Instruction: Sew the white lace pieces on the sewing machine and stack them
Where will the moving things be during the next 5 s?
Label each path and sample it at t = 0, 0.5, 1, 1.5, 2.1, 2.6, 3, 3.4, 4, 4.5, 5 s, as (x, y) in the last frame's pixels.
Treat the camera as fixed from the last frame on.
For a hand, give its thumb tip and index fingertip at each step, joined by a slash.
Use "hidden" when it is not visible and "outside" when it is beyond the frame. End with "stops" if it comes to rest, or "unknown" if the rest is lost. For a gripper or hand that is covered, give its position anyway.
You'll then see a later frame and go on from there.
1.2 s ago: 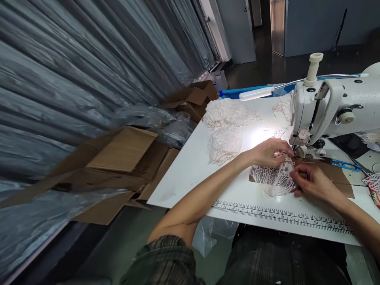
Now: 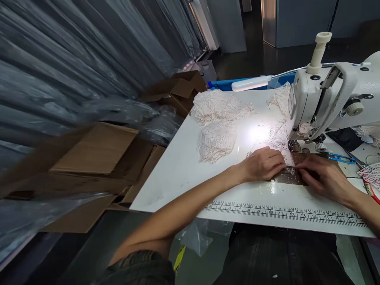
white lace piece: (277, 152) (276, 151) (274, 152) (275, 152) (275, 150) (277, 145) (276, 144) (278, 142) stops
left hand: (285, 169)/(281, 170) (286, 170)/(287, 169) (284, 169)/(285, 172) (287, 171)/(287, 172) (291, 175)/(286, 165) (289, 172)/(287, 155) (289, 167)/(285, 153) (286, 161)/(286, 150) (284, 162)/(286, 152) (283, 164)/(287, 154) (284, 165)/(287, 154)
right hand: (301, 168)/(295, 169) (300, 178)/(290, 173) (303, 171)/(290, 166) (299, 165)/(291, 159) (304, 170)/(290, 166) (301, 170)/(289, 167) (298, 168)/(287, 164) (296, 164)/(287, 160) (297, 165)/(286, 161) (297, 167)/(286, 162) (305, 161)/(294, 156)

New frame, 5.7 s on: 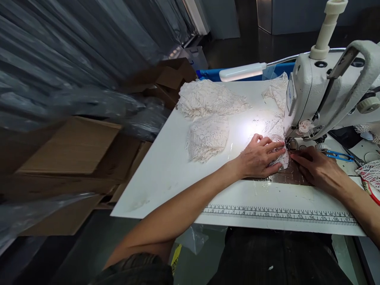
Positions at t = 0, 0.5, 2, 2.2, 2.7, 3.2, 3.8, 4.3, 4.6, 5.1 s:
white lace piece: (277, 139) (276, 137) (273, 137) (273, 138) (271, 138) (271, 134) (273, 132) (270, 131) (273, 134) (274, 134)
left hand: (281, 164)/(285, 151) (281, 164)/(285, 151) (281, 164)/(283, 153) (281, 164)/(283, 153) (281, 162)/(282, 155) (280, 159)/(282, 151) (280, 164)/(281, 153) (281, 145)/(282, 148) (281, 157)/(282, 156) (282, 153)/(281, 156)
right hand: (300, 162)/(290, 156) (297, 165)/(286, 161) (296, 166)/(284, 160) (297, 166)/(285, 160) (296, 167)/(286, 160) (295, 162)/(285, 154) (308, 152)/(303, 151) (292, 165)/(285, 157) (292, 167)/(283, 160) (308, 154)/(299, 153)

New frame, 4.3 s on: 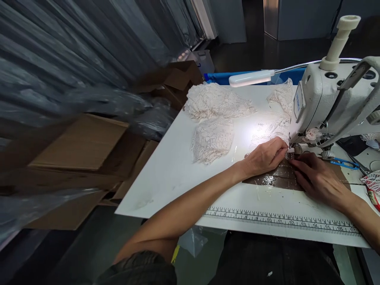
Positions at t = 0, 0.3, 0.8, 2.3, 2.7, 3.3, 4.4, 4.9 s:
white lace piece: (275, 135) (278, 138) (279, 139) (271, 133) (269, 130) (269, 130) (278, 136) (277, 137)
blue thread snips: (343, 163) (343, 163) (343, 163) (296, 152) (291, 150) (293, 147) hidden (317, 157)
left hand: (286, 150)/(287, 153) (286, 162)/(287, 161) (286, 158)/(286, 161) (288, 154)/(287, 142) (284, 150)/(285, 138) (286, 151)/(285, 138) (287, 159)/(285, 161) (286, 158)/(285, 161)
right hand: (297, 171)/(290, 163) (296, 172)/(287, 165) (313, 161)/(303, 159) (296, 154)/(302, 159) (293, 151)/(299, 153) (290, 149)/(296, 154) (314, 161)/(305, 156) (316, 159)/(311, 157)

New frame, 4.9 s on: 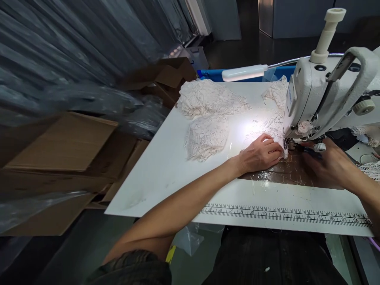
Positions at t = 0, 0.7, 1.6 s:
blue thread snips: (311, 152) (333, 167) (333, 167)
left hand: (280, 154)/(280, 157) (280, 158)/(280, 159) (278, 163)/(279, 155)
right hand: (309, 154)/(305, 152) (293, 163)/(283, 157) (293, 161)/(283, 152)

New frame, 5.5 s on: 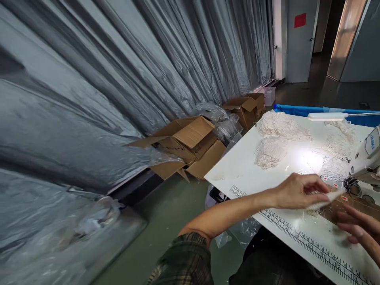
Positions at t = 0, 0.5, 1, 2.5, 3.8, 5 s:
white lace piece: (334, 168) (336, 163) (330, 147) (338, 145) stops
white lace piece: (325, 198) hidden hidden (330, 190) (332, 192) (330, 184)
left hand: (328, 200)/(327, 195) (323, 170)/(324, 167) (339, 162)/(342, 161) (338, 196)/(337, 197) (336, 199)/(339, 193) (338, 192)/(342, 189)

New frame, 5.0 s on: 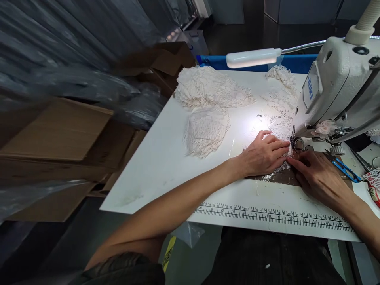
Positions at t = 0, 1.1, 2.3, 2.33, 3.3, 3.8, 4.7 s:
white lace piece: (279, 150) (279, 139) (279, 134) stops
left hand: (286, 157)/(290, 151) (286, 157)/(290, 153) (289, 148)/(289, 144) (289, 148)/(289, 143) (290, 147)/(288, 151) (292, 150)/(286, 154) (287, 156)/(287, 155)
right hand: (297, 167)/(288, 161) (300, 167)/(289, 160) (304, 158)/(296, 147) (307, 157)/(300, 146) (313, 156)/(307, 154) (304, 160)/(293, 151) (305, 162)/(293, 151)

